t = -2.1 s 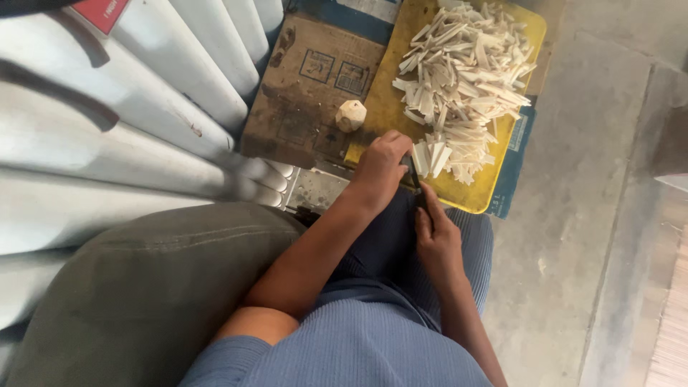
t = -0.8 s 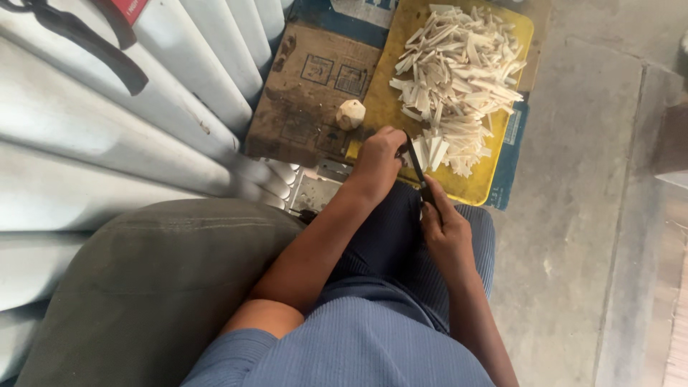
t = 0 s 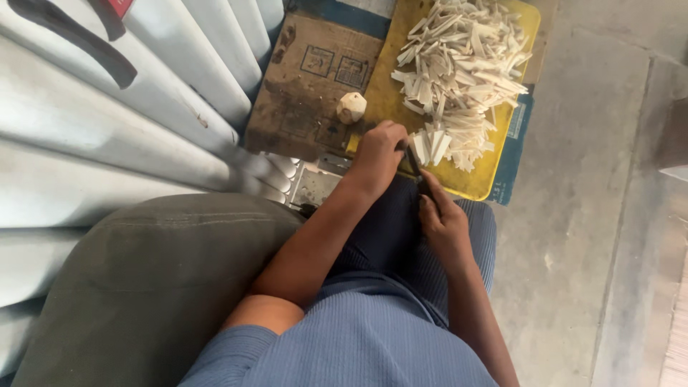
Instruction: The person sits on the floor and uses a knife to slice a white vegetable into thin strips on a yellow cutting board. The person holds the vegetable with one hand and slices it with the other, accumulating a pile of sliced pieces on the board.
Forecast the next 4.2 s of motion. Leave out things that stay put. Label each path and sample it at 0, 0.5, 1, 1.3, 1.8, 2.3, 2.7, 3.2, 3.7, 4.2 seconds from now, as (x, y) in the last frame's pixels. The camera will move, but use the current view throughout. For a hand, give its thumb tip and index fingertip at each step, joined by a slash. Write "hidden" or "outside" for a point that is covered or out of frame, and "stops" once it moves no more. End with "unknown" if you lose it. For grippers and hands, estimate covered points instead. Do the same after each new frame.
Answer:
black-handled knife: (416, 170) (417, 171) (414, 173) (419, 170) (417, 174) (460, 165) (462, 162) (443, 187) (447, 185) (434, 177)
peeled white vegetable chunk: (351, 106) (351, 106) (351, 106) (351, 106) (351, 106) (351, 106) (351, 106) (351, 106) (358, 109) (403, 146)
small bunch of white vegetable slices: (430, 145) (430, 145) (430, 145) (430, 145) (430, 145) (454, 134) (459, 133) (437, 133) stops
left hand: (403, 153)/(404, 142) (401, 155)/(404, 143) (395, 151)/(401, 147) (401, 156)/(402, 144) (407, 161)/(401, 152) (422, 132)/(426, 115) (428, 146)/(452, 136) (397, 106)/(410, 89) (359, 118)/(358, 92) (403, 158)/(404, 128)
right hand: (422, 202)/(423, 174) (423, 205)/(425, 176) (421, 202)/(423, 174) (425, 202)/(426, 173) (424, 203)/(426, 174) (464, 186)/(470, 159) (466, 192)/(473, 164) (452, 213)/(454, 183) (456, 210)/(458, 182) (444, 207)/(447, 180)

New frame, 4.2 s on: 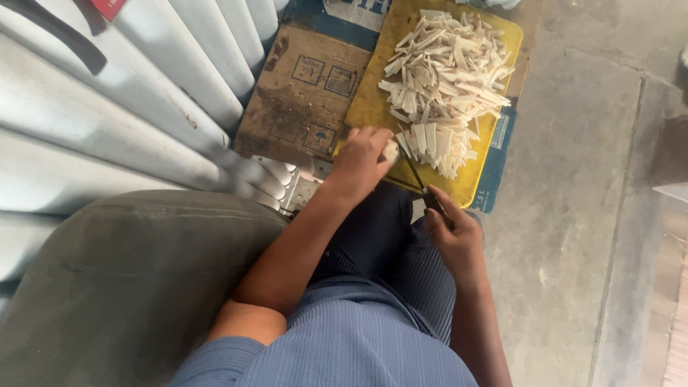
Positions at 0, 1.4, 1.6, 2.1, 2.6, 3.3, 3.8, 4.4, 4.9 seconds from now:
black-handled knife: (419, 183) (436, 167) (424, 173) (407, 184) (399, 177) stops
left hand: (390, 164)/(390, 135) (382, 165)/(400, 145) (379, 163)/(387, 128) (382, 159)/(381, 146) (375, 160)/(383, 152) stops
right hand: (428, 212)/(431, 186) (440, 200)/(446, 176) (431, 207)/(435, 183) (411, 217)/(418, 183) (405, 214)/(408, 182) (405, 209)/(409, 178) stops

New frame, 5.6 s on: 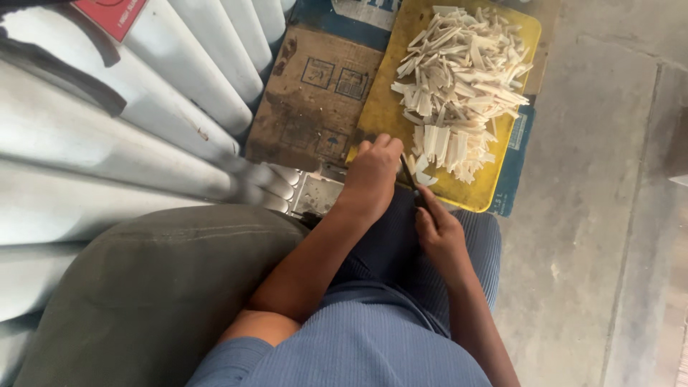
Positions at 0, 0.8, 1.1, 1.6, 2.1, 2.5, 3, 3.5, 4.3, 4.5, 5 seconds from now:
left hand: (392, 162)/(397, 155) (392, 163)/(408, 147) (393, 167)/(415, 154) (391, 165)/(400, 148) (387, 164)/(398, 158) (394, 161)/(399, 156) (391, 162)/(399, 155) (393, 161)/(399, 154) (388, 168)/(405, 151) (389, 165)/(402, 148) (389, 165)/(397, 155)

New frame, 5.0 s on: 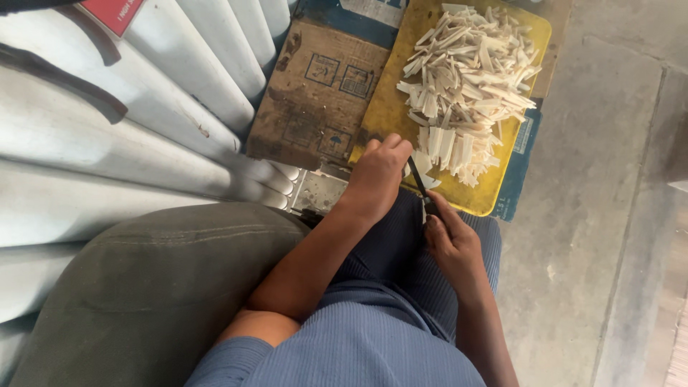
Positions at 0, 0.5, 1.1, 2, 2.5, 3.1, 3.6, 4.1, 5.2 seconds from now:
black-handled knife: (419, 183) (414, 184) (419, 183) (422, 177) (423, 180) (429, 182) (428, 180) (431, 192) (491, 191)
left hand: (396, 168)/(405, 158) (400, 166)/(406, 159) (396, 168)/(406, 159) (392, 172)/(415, 150) (394, 172)/(418, 151) (395, 171)/(436, 151) (397, 175)/(433, 158) (427, 173)/(420, 171) (442, 165)/(424, 131)
right hand: (431, 218)/(428, 190) (419, 218)/(419, 192) (427, 225)/(428, 197) (437, 208)/(429, 182) (440, 206)/(432, 177) (444, 200)/(435, 177) (438, 201)/(433, 175) (431, 215)/(435, 182) (512, 207)/(508, 189)

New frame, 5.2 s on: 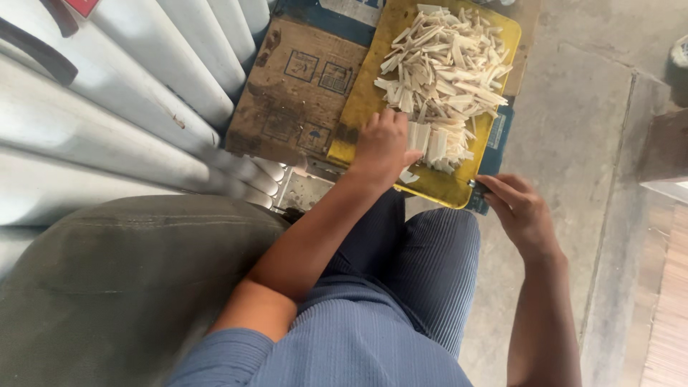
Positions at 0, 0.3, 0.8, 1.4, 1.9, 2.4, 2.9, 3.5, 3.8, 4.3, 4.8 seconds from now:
black-handled knife: (464, 180) (459, 160) (465, 132) (463, 129) (453, 151) (429, 159) (397, 175) (394, 173) (396, 170) (391, 176) (391, 176)
small bunch of white vegetable slices: (426, 141) (435, 133) (438, 112) (439, 101) hidden hidden hidden hidden hidden hidden hidden
left hand: (418, 155)/(400, 122) (407, 126)/(406, 116) (407, 102)/(411, 99) (412, 85)/(416, 87) (405, 109)/(399, 84) (380, 164)/(377, 140) (379, 161)/(380, 142) (380, 159)/(379, 144) (377, 159)/(380, 140) (379, 159)/(379, 144) (377, 158)/(388, 144)
right hand: (485, 195)/(480, 176) (480, 176)/(475, 158) (476, 143)/(471, 123) (488, 142)/(483, 126) (475, 182)/(469, 166) (455, 190)/(451, 165) (407, 217)/(410, 183) (400, 210)/(402, 180) (405, 214)/(408, 182) (398, 213)/(403, 186) (399, 213)/(400, 183)

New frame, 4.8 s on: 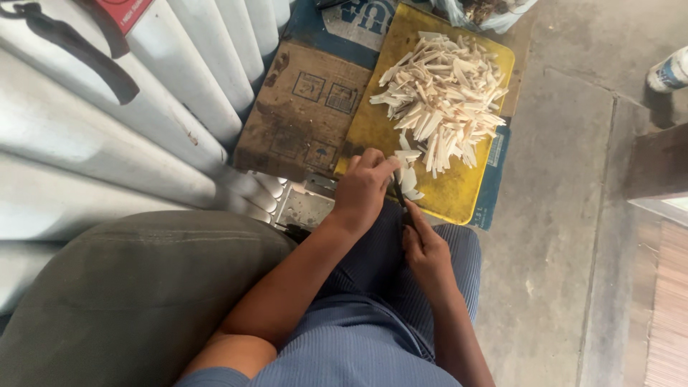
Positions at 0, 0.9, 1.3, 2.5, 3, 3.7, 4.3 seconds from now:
right hand: (408, 231)/(409, 201) (408, 227)/(409, 200) (415, 229)/(416, 201) (414, 232)/(415, 203) (408, 225)/(408, 196) (424, 234)/(424, 204) (410, 226)/(408, 199)

